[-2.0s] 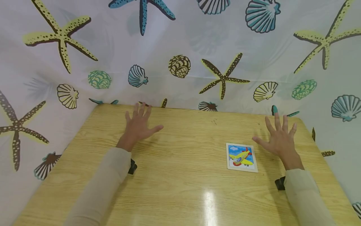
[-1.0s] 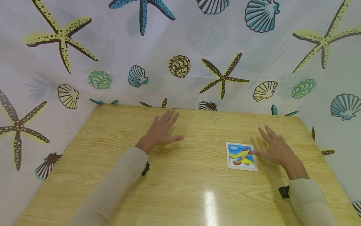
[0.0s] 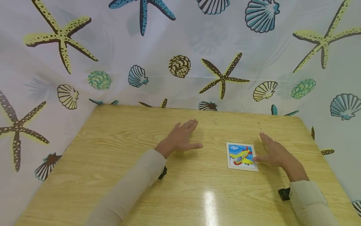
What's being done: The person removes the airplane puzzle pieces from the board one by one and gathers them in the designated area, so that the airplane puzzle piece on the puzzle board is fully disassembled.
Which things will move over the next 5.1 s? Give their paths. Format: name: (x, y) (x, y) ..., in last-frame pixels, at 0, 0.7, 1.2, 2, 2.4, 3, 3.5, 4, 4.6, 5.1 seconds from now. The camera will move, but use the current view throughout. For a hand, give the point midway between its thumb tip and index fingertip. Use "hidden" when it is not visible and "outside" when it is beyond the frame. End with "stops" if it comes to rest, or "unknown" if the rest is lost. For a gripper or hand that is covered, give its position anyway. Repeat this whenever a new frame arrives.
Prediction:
airplane puzzle board: (242, 157) (242, 157) (242, 157) (242, 156) (242, 157) (240, 157) (232, 155) (223, 154) (214, 154) (209, 155)
right hand: (239, 143) (238, 147) (237, 148) (237, 152) (236, 153) (235, 153) (228, 151) (220, 151) (211, 151) (208, 151)

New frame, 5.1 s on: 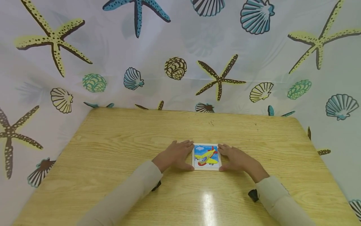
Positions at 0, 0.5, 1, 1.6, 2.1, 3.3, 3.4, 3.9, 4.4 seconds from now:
left hand: (184, 152) (184, 151) (187, 144) (188, 147) (188, 148) (188, 148) (188, 148) (188, 142) (186, 140)
right hand: (205, 153) (205, 151) (197, 152) (192, 157) stops

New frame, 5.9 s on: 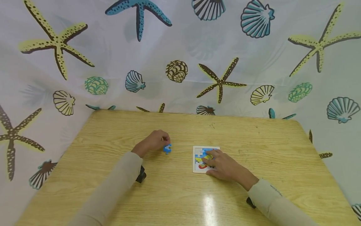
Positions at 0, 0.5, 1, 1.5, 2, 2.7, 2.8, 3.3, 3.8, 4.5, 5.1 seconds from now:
blue puzzle piece with cloud: (168, 149) (160, 147) (156, 147) stops
left hand: (161, 140) (155, 139) (151, 139) (151, 139) (155, 137) (166, 137) (170, 138) (180, 140) (189, 144) (193, 148) (193, 149)
right hand: (192, 160) (192, 160) (192, 160) (192, 160) (193, 160) (196, 162) (197, 162) (200, 160) stops

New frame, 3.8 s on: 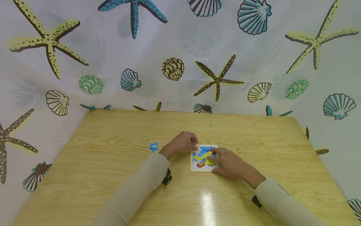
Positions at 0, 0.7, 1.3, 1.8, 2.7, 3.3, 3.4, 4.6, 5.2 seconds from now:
blue sky puzzle piece: (204, 150) (204, 150) (205, 150) (205, 150) (204, 151) (204, 151) (204, 151) (195, 148) (181, 146)
left hand: (187, 143) (191, 147) (191, 148) (191, 148) (191, 143) (192, 143) (191, 143) (183, 141) (170, 139)

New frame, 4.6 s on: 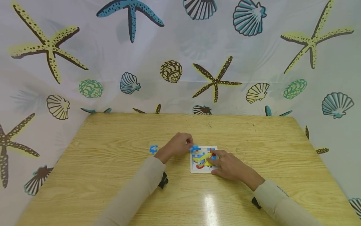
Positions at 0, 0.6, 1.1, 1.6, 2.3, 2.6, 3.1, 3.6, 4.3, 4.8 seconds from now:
blue sky puzzle piece: (195, 149) (181, 148) (171, 147) (166, 148) stops
left hand: (182, 142) (169, 141) (161, 140) (157, 140) (156, 141) (156, 142) (156, 140) (160, 141) (176, 141) (186, 143)

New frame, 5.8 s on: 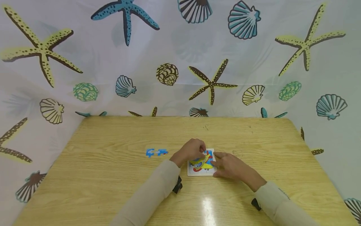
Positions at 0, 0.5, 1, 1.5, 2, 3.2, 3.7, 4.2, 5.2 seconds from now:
puzzle piece with red airplane tail: (209, 154) (209, 154) (209, 154) (209, 154) (210, 153) (210, 154) (202, 153) (192, 152) (176, 152)
left hand: (193, 150) (193, 151) (195, 152) (195, 150) (197, 148) (197, 147) (190, 145) (181, 143) (166, 144)

